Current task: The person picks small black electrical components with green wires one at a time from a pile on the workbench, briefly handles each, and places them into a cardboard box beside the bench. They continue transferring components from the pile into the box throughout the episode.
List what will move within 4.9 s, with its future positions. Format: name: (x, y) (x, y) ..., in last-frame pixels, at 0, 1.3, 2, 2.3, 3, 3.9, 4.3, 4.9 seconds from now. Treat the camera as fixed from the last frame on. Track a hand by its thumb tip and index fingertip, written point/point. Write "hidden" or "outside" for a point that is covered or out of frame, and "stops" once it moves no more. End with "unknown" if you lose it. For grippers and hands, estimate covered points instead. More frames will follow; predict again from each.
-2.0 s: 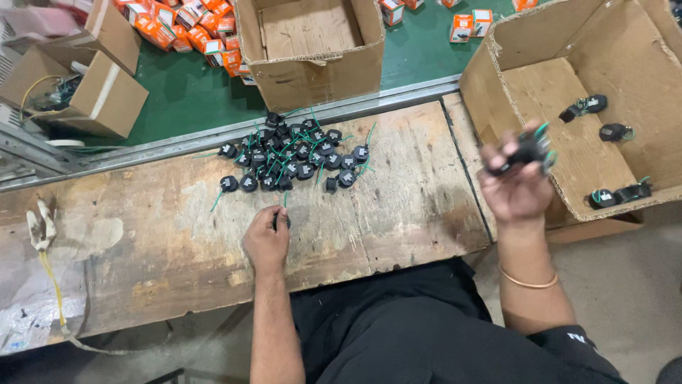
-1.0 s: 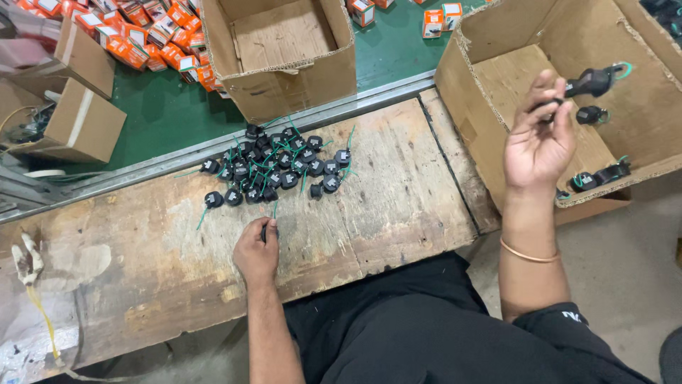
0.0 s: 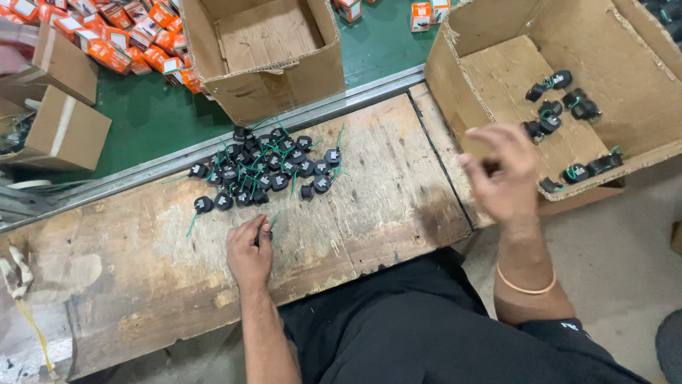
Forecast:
black component with green wire: (261, 237) (346, 251) (364, 239) (369, 234) (369, 234) (374, 234) hidden hidden
black component with green wire: hidden hidden (304, 201) (304, 207) (299, 207) (361, 231) (363, 233) (366, 239)
black component with green wire: hidden hidden hidden (276, 196) (276, 196) (276, 196) (276, 196) (278, 211)
left hand: (267, 225)/(264, 219) (348, 241)/(333, 233) (311, 204)/(302, 189) (295, 196)/(288, 192) (308, 204)/(290, 189) (353, 231)/(347, 224) (343, 222)/(333, 218) (288, 212)/(269, 203)
right hand: (463, 160)/(472, 138) (343, 257)/(341, 238) (357, 250)/(347, 228) (361, 246)/(353, 220) (362, 247)/(353, 221) (361, 245)/(359, 223) (360, 244)/(361, 227) (359, 244)/(350, 238)

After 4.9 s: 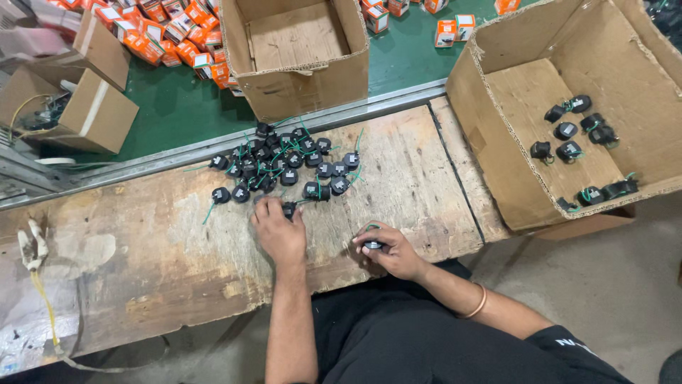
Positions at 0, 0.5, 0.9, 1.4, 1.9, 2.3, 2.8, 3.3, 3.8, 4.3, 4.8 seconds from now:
black component with green wire: (289, 209) (369, 234) (367, 242) (367, 242) (377, 238) (379, 239) (380, 251) (392, 245) (398, 248) stops
black component with green wire: (311, 190) (311, 190) (311, 190) (311, 190) (311, 190) (313, 195) (360, 240) (373, 238) (378, 245) stops
left hand: (299, 211)/(281, 201) (354, 234)/(356, 230) (355, 229)/(359, 222) (365, 239)/(357, 230) (315, 203)/(299, 188) (318, 206)/(318, 196) (356, 231)/(357, 227) (367, 245)/(361, 237) (349, 225)/(342, 226) (349, 219)/(335, 188) (344, 217)/(329, 191)
right hand: (366, 249)/(358, 242) (362, 251)/(360, 224) (365, 259)/(364, 235) (365, 254)/(364, 233) (370, 253)/(366, 232) (373, 254)/(369, 232) (362, 260)/(361, 229) (368, 256)/(369, 232) (375, 264)/(369, 243) stops

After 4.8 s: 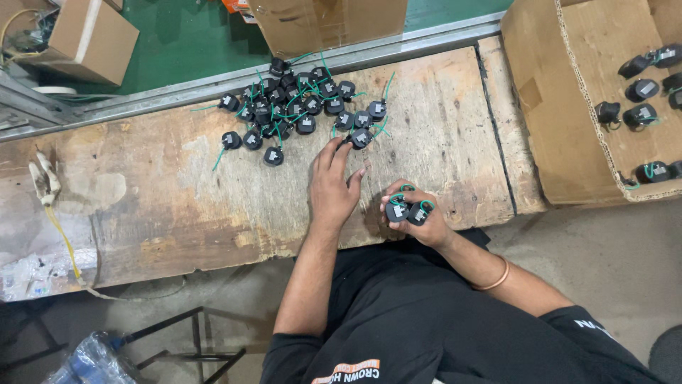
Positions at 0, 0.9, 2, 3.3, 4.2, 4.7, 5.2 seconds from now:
black component with green wire: (419, 213) (430, 178) (422, 192) (422, 203) (431, 191) (431, 188) (432, 184)
black component with green wire: (397, 210) (413, 189) (407, 182) (406, 194) (419, 183) (420, 182) (424, 178)
black component with green wire: (345, 144) (342, 145) (390, 198) (385, 204) (399, 197) (404, 196) (413, 193)
black component with green wire: (360, 138) (360, 138) (360, 138) (360, 138) (360, 138) (367, 169) (363, 179)
left hand: (361, 172)/(347, 144) (363, 176)/(348, 142) (380, 216)/(380, 205) (376, 194)/(367, 189) (378, 179)/(364, 136) (375, 177)/(362, 161) (364, 174)/(344, 153)
right hand: (391, 226)/(386, 202) (449, 181)/(413, 179) (404, 203)/(395, 174) (394, 212)/(393, 190) (414, 200)/(406, 180) (421, 197)/(410, 177) (430, 195)/(414, 174)

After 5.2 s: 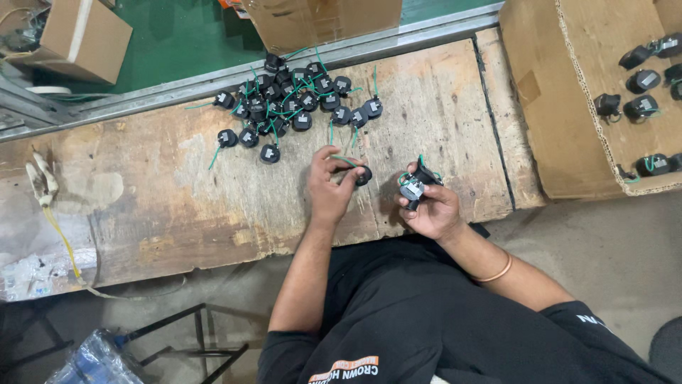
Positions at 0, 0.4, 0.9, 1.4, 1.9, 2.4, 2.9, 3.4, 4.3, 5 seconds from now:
black component with green wire: (430, 179) (427, 181) (418, 193) (420, 197) (422, 196) (411, 205) (415, 200) (421, 188) (426, 187) (428, 186)
black component with green wire: (422, 174) (415, 175) (405, 181) (414, 179) (416, 177) (405, 190) (410, 182) (409, 174) (414, 173) (417, 174)
black component with green wire: (411, 189) (396, 181) (387, 180) (393, 171) (394, 170) (387, 178) (388, 175) (383, 174) (390, 180) (398, 184)
black component with green wire: (361, 175) (360, 196) (383, 198) (386, 192) (386, 190) (380, 196) (380, 195) (390, 193) (361, 184) (352, 178)
left hand: (362, 170)/(342, 150) (354, 178)/(344, 167) (376, 183)/(372, 175) (378, 190)/(376, 182) (368, 189)/(377, 180) (379, 195)/(367, 186) (382, 192)/(373, 182) (386, 205)/(377, 182) (359, 194)/(357, 175) (342, 178)/(348, 170)
right hand: (428, 190)/(412, 170) (415, 189)/(404, 166) (396, 209)/(395, 172) (393, 203)/(405, 171) (394, 201)/(408, 169) (386, 205)/(396, 180) (387, 204)/(400, 173) (404, 195)/(398, 169) (407, 194)/(406, 166) (416, 192)/(407, 168)

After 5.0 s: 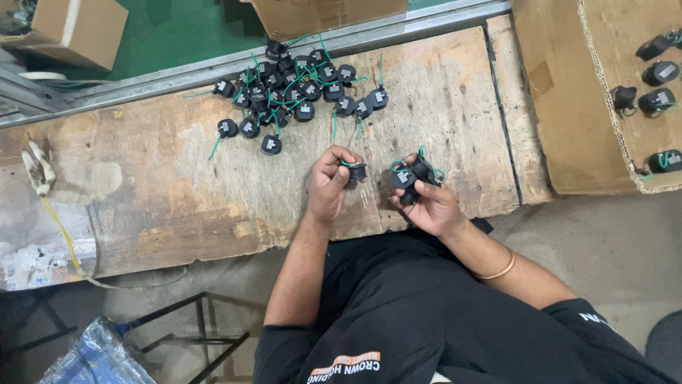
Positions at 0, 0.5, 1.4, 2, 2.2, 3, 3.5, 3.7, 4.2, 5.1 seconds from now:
black component with green wire: (432, 179) (430, 180) (415, 185) (484, 194) (681, 208) hidden hidden hidden hidden hidden
black component with green wire: (421, 167) (417, 169) (405, 168) (472, 175) outside hidden hidden hidden hidden hidden
black component with green wire: (402, 177) (396, 175) (420, 177) (441, 179) (635, 159) hidden hidden hidden hidden hidden
black component with green wire: (355, 171) (360, 177) (382, 181) (444, 201) (613, 183) hidden hidden hidden hidden hidden
black component with green wire: (362, 108) (362, 108) (362, 108) (362, 108) (362, 108) (351, 122) (396, 183) (401, 182) (395, 184) (395, 191)
left hand: (345, 171)/(351, 162) (352, 182)/(356, 168) (389, 199)/(374, 160) (329, 157)/(321, 144) (330, 154)/(321, 141) (336, 124)/(335, 115) (388, 159)/(397, 156) (389, 170)/(399, 161) (400, 172)/(391, 164) (341, 101)/(336, 90)
right hand: (420, 185)/(411, 160) (413, 190)/(406, 160) (401, 194)/(395, 162) (454, 213)/(459, 169) (603, 200)/(660, 174) (391, 202)/(387, 186) (391, 196)/(389, 169) (396, 192)/(398, 168) (396, 193)/(399, 171) (382, 192)/(375, 177)

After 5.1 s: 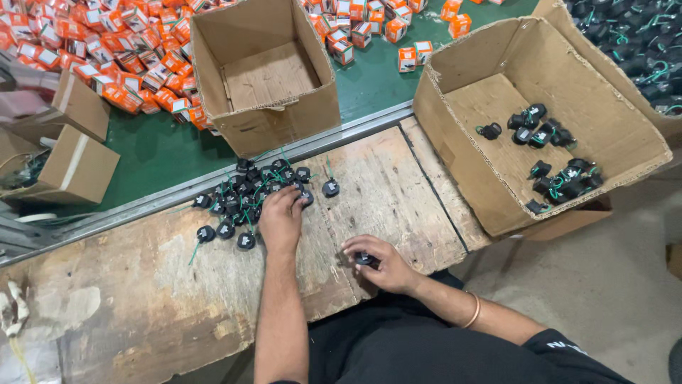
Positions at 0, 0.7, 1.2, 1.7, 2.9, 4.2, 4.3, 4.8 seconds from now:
black component with green wire: (364, 259) (367, 252) (370, 246) hidden hidden hidden hidden hidden
black component with green wire: hidden (279, 197) (355, 238) (362, 250) (373, 244) hidden hidden hidden
black component with green wire: (305, 198) (305, 198) (305, 198) (305, 198) (304, 201) (361, 246) (362, 247) (368, 245)
left hand: (305, 194)/(299, 185) (274, 186)/(268, 175) (348, 225)/(348, 219) (358, 234)/(362, 228) (312, 203)/(299, 193) (356, 230)/(363, 219) (360, 233)/(365, 221) (366, 247)/(368, 238)
right hand: (357, 266)/(347, 253) (356, 263)/(350, 244) (357, 257)/(359, 221) (356, 264)/(354, 246) (360, 256)/(362, 238) (349, 262)/(347, 228) (348, 261)/(347, 231) (356, 256)/(356, 232)

